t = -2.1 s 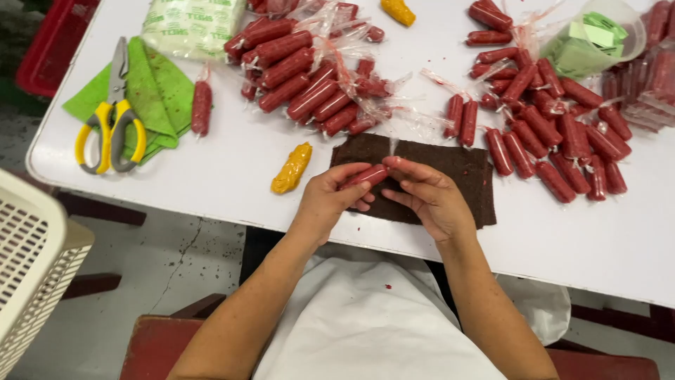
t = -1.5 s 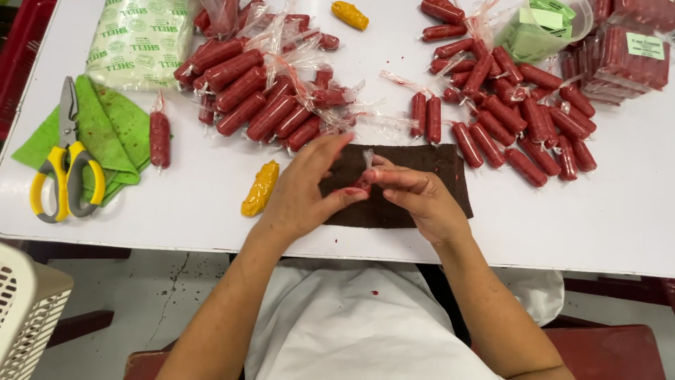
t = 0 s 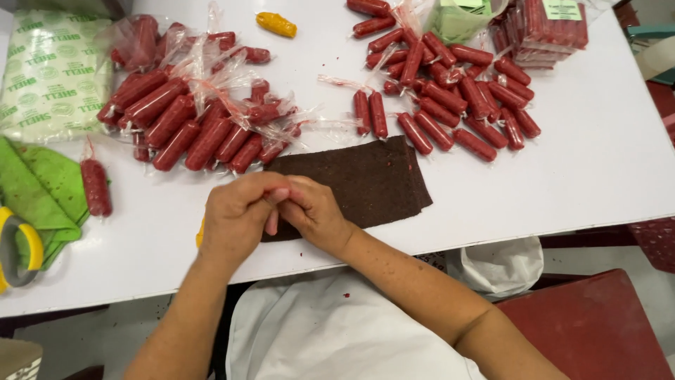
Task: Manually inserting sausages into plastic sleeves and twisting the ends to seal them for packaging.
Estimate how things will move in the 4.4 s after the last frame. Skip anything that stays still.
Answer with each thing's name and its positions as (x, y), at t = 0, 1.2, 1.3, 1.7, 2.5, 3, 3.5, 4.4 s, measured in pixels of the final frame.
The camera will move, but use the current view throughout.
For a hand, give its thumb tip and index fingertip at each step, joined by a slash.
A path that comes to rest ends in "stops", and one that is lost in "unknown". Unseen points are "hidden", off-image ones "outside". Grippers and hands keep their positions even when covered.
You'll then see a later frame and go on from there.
red sausage in plastic sleeve: (272, 220) (404, 95) stops
red sausage in plastic sleeve: hidden hidden hidden hidden (245, 21) (289, 146) (313, 204) (305, 226)
left hand: (285, 190)/(291, 193) (314, 200)/(320, 172) (328, 196)/(334, 172) (319, 176)/(320, 174) (245, 28)/(247, 26) (286, 150)/(270, 143) (313, 155)/(325, 154) (262, 116)/(285, 145)
right hand: (271, 198)/(266, 201) (452, 146)/(497, 109) (350, 190)/(343, 176) (315, 143)/(308, 118) (312, 120)/(298, 111) (348, 122)/(322, 121) (309, 180)/(305, 189) (319, 198)/(322, 212)

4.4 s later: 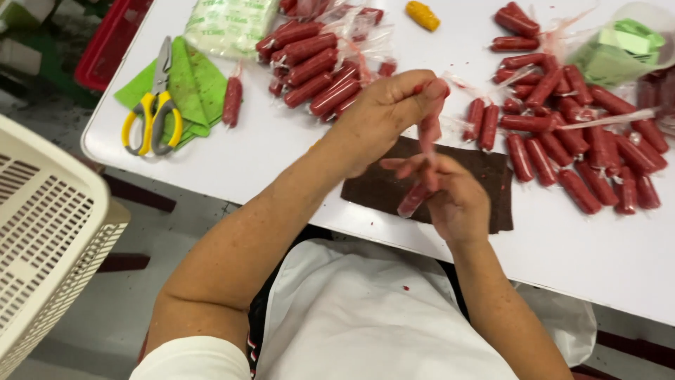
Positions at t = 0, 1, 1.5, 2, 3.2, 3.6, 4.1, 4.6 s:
yellow wrapped pricking tool: hidden (407, 203) (409, 192) (437, 172) (316, 143) stops
red sausage in plastic sleeve: (416, 196) (424, 191) (423, 193) (425, 194) (415, 196) (424, 203) (422, 174) (393, 194)
left hand: (443, 82)/(442, 115) (382, 215)/(401, 197) (383, 204)/(403, 182) (414, 177)/(433, 160) (438, 193)/(447, 114) (454, 168)/(458, 176) (438, 154)/(436, 174) (333, 187)/(363, 185)
right hand: (429, 180)/(426, 194) (460, 166)/(458, 173) (462, 174)/(458, 179) (463, 185)/(461, 192) (458, 171)/(448, 175) (444, 191)/(431, 200) (427, 180)/(419, 190) (391, 201)/(383, 204)

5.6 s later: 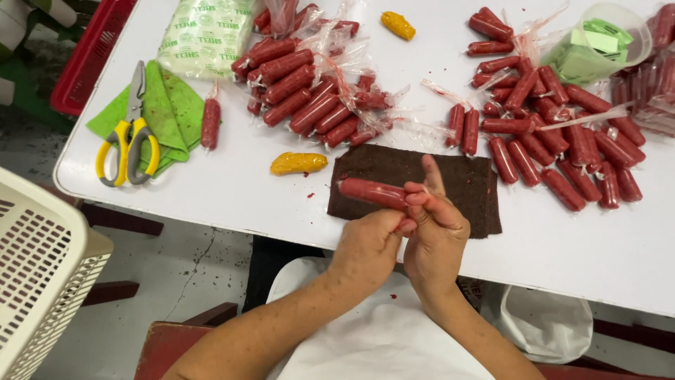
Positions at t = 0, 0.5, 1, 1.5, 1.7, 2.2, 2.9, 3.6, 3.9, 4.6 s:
red sausage in plastic sleeve: (373, 192) (386, 211) (390, 214) (368, 217) (377, 219) (401, 224) (475, 94) stops
red sausage in plastic sleeve: (365, 82) (365, 82) (365, 82) (365, 82) (365, 82) (365, 82) (381, 49) (414, 175) (410, 185) (401, 209)
left hand: (416, 219)/(410, 233) (402, 202)/(400, 220) (401, 225)/(388, 205) (373, 214)/(368, 206) (366, 215)/(377, 206) (394, 161)/(375, 167) (361, 75)/(382, 62) (371, 161)/(467, 111) (453, 192)/(528, 209) (436, 149)/(434, 177)
right hand: (410, 197)/(407, 198) (423, 206)/(402, 212) (401, 217)/(388, 208) (361, 219)/(387, 197) (365, 217)/(364, 200) (400, 188)/(395, 210) (423, 201)/(412, 185) (407, 191)/(408, 153) (431, 188)/(415, 189) (399, 202)/(384, 204)

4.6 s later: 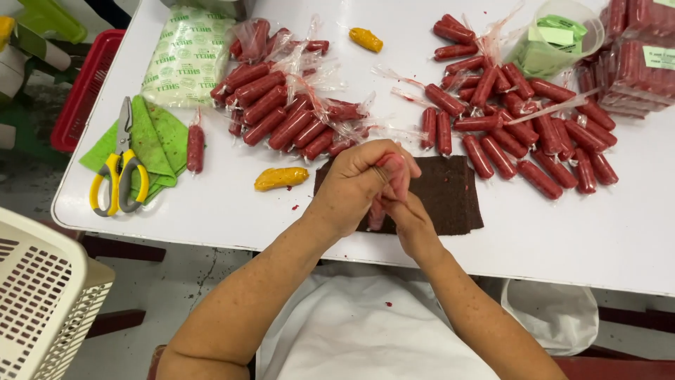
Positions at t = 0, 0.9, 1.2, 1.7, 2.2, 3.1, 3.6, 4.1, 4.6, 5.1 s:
yellow wrapped pricking tool: (282, 178) (282, 178) (282, 178) (282, 178) (282, 178) (282, 178) (282, 178) (311, 187) hidden hidden
red sausage in plastic sleeve: (378, 211) (367, 213) (342, 216) (341, 237) (336, 230) (356, 186) (372, 223) (384, 203) (391, 199) (393, 192)
left hand: (397, 152)/(400, 178) (392, 131)/(400, 156) (347, 174)/(358, 196) (356, 216)/(358, 228) (324, 286)/(324, 303) (372, 219)/(376, 230) (372, 224)/(374, 231) (303, 196)/(311, 175) (359, 204)/(372, 196) (362, 209)/(378, 193)
right hand: (382, 206)/(367, 210) (378, 209)/(365, 215) (370, 212)/(350, 213) (354, 220)/(350, 218) (330, 279)/(323, 283) (369, 206)/(367, 205) (391, 217)/(377, 229) (409, 203)/(414, 201) (408, 202)/(413, 197) (411, 191)/(414, 186)

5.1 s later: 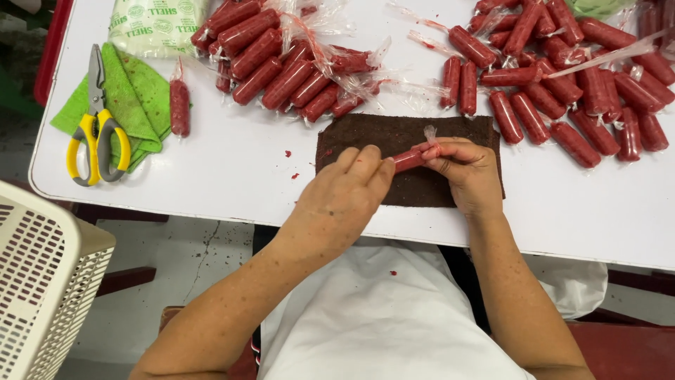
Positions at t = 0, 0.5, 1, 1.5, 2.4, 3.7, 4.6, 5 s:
yellow wrapped pricking tool: hidden hidden (360, 168) (220, 130) stops
red sausage in plastic sleeve: (405, 160) (412, 159) (402, 154) (409, 168) (394, 167) hidden (431, 53) (431, 53)
red sausage in plastic sleeve: (354, 62) (354, 62) (354, 62) (354, 62) (354, 62) (404, 107) (399, 159) (379, 174)
left hand: (370, 182)/(388, 164) (384, 167)/(400, 155) (362, 179)/(363, 159) (365, 189)/(346, 132) (392, 178)/(393, 153) (450, 11)/(436, 27) (444, 90)/(440, 124) (357, 217)/(384, 242)
right hand: (425, 158)/(429, 153) (424, 159)/(427, 154) (431, 146)/(431, 139) (402, 178)/(399, 172) (381, 176)/(410, 144) (428, 82)/(410, 77) (407, 167)/(398, 175) (368, 220)/(364, 212)

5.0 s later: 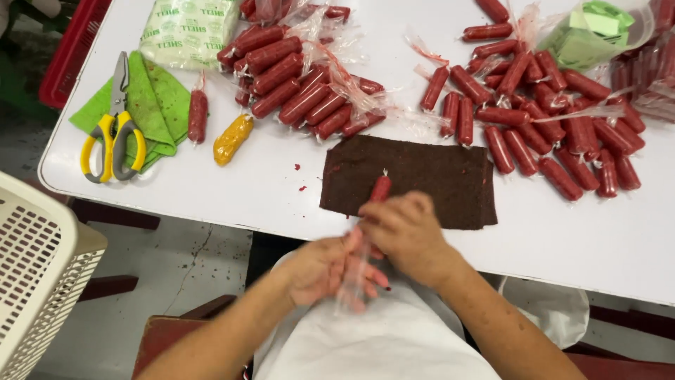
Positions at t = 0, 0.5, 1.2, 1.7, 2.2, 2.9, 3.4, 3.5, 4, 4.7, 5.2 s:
yellow wrapped pricking tool: (233, 138) (233, 138) (233, 138) (233, 138) (344, 199) (385, 190) (258, 161) (258, 161) (258, 161) (258, 161) hidden
red sausage in plastic sleeve: (379, 193) (379, 314) (379, 173) (384, 206) (391, 188) (402, 180) (391, 192) (393, 195) (381, 186) (473, 80) (483, 75)
red sausage in plastic sleeve: (365, 85) (365, 85) (365, 85) (365, 85) (365, 85) (365, 85) (365, 85) (365, 85) (365, 85) (365, 85) (395, 43)
left hand: (359, 231)/(382, 257) (380, 263)/(385, 264) (393, 201)/(396, 214) (371, 192)/(366, 199) (338, 215)/(343, 191) (380, 202)/(388, 184) (411, 223)/(409, 164) (407, 222)/(403, 184) (383, 189)/(369, 156) (398, 80)/(426, 42) (403, 43)/(408, 33)
right hand: (368, 236)/(363, 227) (420, 305)/(415, 304) (391, 192)/(391, 188) (399, 211)/(384, 218) (403, 176)/(399, 168) (403, 175)/(399, 170) (405, 192)/(402, 191) (400, 198)/(394, 200) (381, 188)/(398, 161) (484, 80)/(478, 94) (412, 205)/(401, 185)

